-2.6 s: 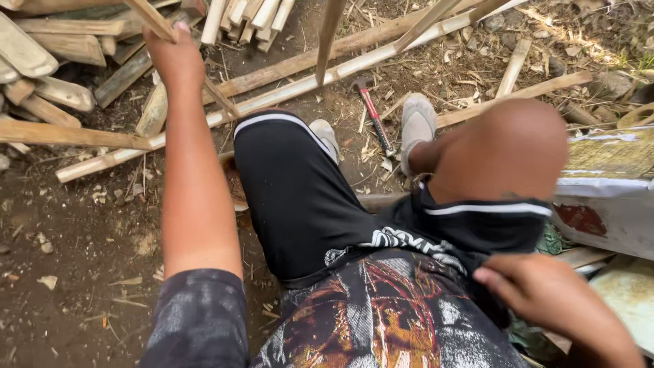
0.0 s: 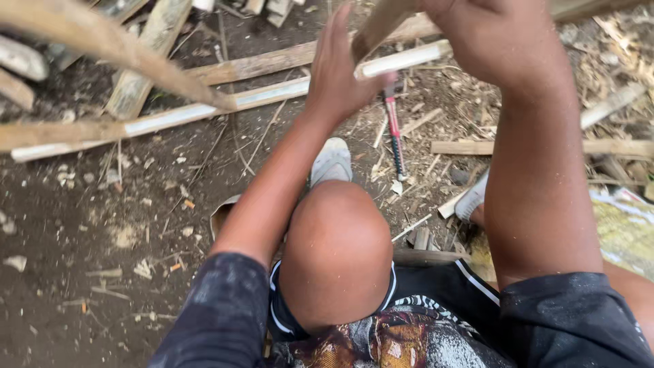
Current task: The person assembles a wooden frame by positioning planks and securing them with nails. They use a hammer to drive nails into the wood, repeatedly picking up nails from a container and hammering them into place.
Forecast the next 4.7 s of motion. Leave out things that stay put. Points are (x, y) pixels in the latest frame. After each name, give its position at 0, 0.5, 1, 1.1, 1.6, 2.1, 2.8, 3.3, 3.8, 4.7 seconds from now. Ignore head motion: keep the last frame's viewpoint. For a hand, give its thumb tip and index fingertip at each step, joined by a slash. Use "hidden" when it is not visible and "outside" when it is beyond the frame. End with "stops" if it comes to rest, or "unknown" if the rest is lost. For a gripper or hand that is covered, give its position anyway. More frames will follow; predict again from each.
bamboo frame with upright slats: (296, 87) (345, 95) (343, 130) (346, 130) (354, 117) (333, 122) (243, 159) (211, 148) (199, 151) (131, 175)
short pale bamboo slat: (609, 106) (609, 106) (609, 106) (609, 106) (609, 106) (553, 184) (555, 182) (527, 133) (480, 72) (338, 78)
left hand: (388, 74)/(341, 14) (300, 34)/(295, 45) (314, 75)/(304, 89) (313, 75)/(302, 88) (294, 63)/(286, 75) (269, 83)/(267, 89) (253, 73)/(256, 88) (56, 130)/(56, 141) (26, 121)/(23, 129) (310, 122)/(266, 56)
right hand: outside (505, 148)/(501, 147) (449, 186)/(445, 187) (453, 190)/(449, 189) (463, 182)/(493, 189) (509, 191)/(508, 189) (588, 142)/(577, 150) (537, 102)/(558, 99) (491, 30)/outside (317, 104)/(331, 72)

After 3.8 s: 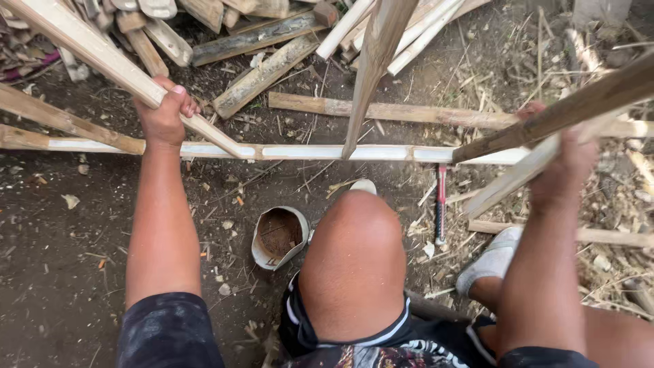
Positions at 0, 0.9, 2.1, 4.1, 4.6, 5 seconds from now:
bamboo frame with upright slats: (291, 151) (249, 145) (357, 107) hidden hidden hidden
long bamboo plank: (475, 119) (475, 119) (475, 119) (463, 106) (458, 137) (438, 145)
short pale bamboo slat: (542, 158) (415, 134) (398, 163) (395, 186) stops
left hand: (183, 87)/(177, 92) (396, 153)/(385, 95) (426, 23)/(421, 38) unknown
right hand: (563, 125)/(573, 110) (390, 149)/(409, 129) (401, 225)/(413, 211) (408, 121)/(397, 96) (422, 153)/(414, 137) (432, 174)/(439, 154)

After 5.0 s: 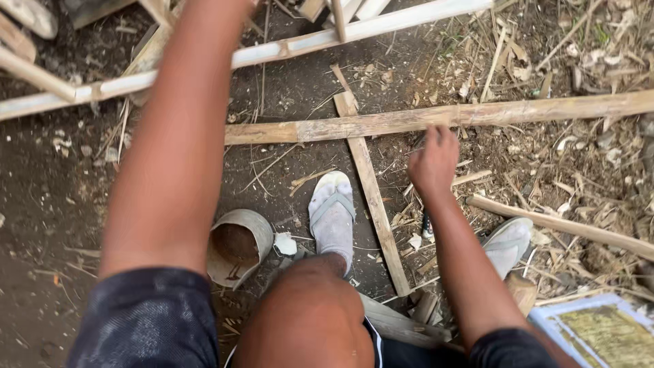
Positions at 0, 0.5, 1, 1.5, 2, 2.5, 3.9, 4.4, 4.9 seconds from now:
red-handled claw hammer: (427, 220) (417, 185) (431, 192) (401, 191) (396, 189) (383, 185) (383, 176) (387, 177) (386, 187)
right hand: (422, 150)/(433, 123) (422, 198)/(440, 188) (429, 212)/(443, 216) (391, 216)/(395, 219) (382, 212)/(388, 215) (379, 206)/(386, 206) (382, 199)/(388, 206) (390, 196)/(383, 211) (387, 212)/(385, 212)

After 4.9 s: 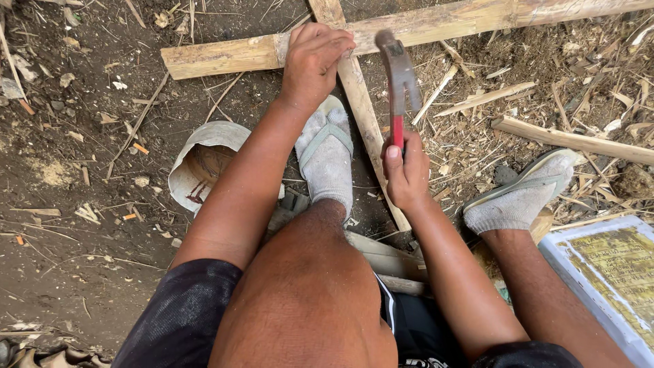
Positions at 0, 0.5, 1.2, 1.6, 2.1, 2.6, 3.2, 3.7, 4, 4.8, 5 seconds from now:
red-handled claw hammer: (398, 114) (384, 108) (387, 107) (415, 113) (386, 96) (375, 79) (429, 117) (416, 97) (403, 99) (374, 94) (366, 107)
long bamboo plank: (450, 20) (450, 20) (450, 20) (447, 9) (419, 2) (424, 3) (412, 15) (326, 32) (322, 30) (305, 30) (305, 30)
left hand: (343, 52)/(353, 45) (347, 51)/(353, 45) (345, 54)/(351, 45) (310, 51)/(305, 5) (306, 41)/outside (305, 42)/outside (258, 62)/(252, 20) (190, 62)/(180, 9) (277, 42)/(289, 2) (242, 150)/(241, 149) (249, 150)/(249, 144)
right hand: (394, 144)/(390, 142) (387, 145)/(381, 150) (387, 138)/(385, 146) (411, 145)/(403, 154) (381, 130)/(377, 135) (373, 111)/(371, 126) (420, 145)/(409, 151) (411, 127)/(401, 138) (400, 125)/(392, 135) (376, 120)/(375, 133) (368, 132)/(373, 139)

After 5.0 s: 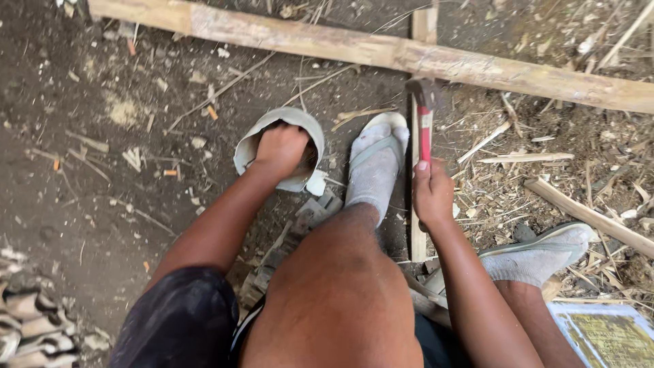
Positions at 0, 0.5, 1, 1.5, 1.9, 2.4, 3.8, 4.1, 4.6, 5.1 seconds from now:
red-handled claw hammer: (424, 138) (441, 129) (440, 129) (442, 130) (458, 147) (441, 129) (494, 152) (479, 146) (456, 138) (442, 137)
long bamboo plank: (393, 53) (393, 53) (393, 53) (393, 53) (393, 53) (393, 53) (383, 67) (358, 63) (346, 57) (356, 62)
left hand: (298, 148)/(300, 143) (302, 163)/(306, 147) (419, 60)/(425, 56) (413, 67)/(422, 65) (413, 68)/(421, 67) (416, 67)/(423, 65) (355, 75)/(369, 41) (268, 64)/(272, 26) (253, 55)/(252, 14) (303, 151)/(299, 145)
right hand: (422, 160)/(419, 169) (436, 150)/(434, 159) (437, 150)/(436, 159) (437, 149)/(437, 159) (445, 171)/(434, 171) (437, 154)/(433, 165) (476, 175)/(456, 177) (466, 169)/(449, 177) (449, 161)/(436, 170) (437, 161)/(427, 171)

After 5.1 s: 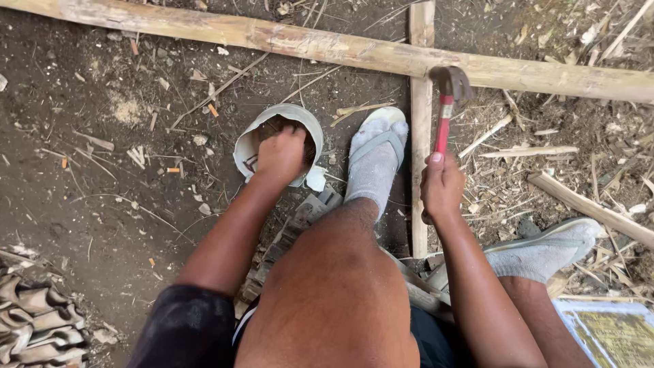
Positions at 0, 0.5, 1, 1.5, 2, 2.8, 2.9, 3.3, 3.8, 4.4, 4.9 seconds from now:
red-handled claw hammer: (442, 131) (449, 132) (447, 132) (450, 137) (461, 135) (487, 170) (483, 186) (450, 158) (501, 141) (490, 132) (464, 125)
long bamboo plank: (327, 46) (327, 46) (327, 46) (327, 46) (327, 46) (327, 46) (327, 46) (327, 46) (348, 56) (350, 51) (343, 47)
left hand: (303, 146)/(299, 141) (290, 147)/(294, 136) (393, 103)/(398, 93) (418, 72)/(422, 69) (419, 70)/(426, 70) (423, 74)/(427, 72) (425, 74)/(427, 72) (424, 72)/(429, 66) (372, 65)/(388, 43) (236, 49)/(252, 19) (286, 129)/(287, 126)
right hand: (437, 154)/(428, 166) (442, 154)/(435, 165) (442, 155)/(434, 164) (443, 162)/(437, 169) (452, 166)/(442, 168) (461, 189)/(445, 179) (457, 188)/(446, 178) (448, 174)/(442, 170) (486, 169)/(467, 181) (476, 156)/(461, 169) (455, 146)/(448, 160)

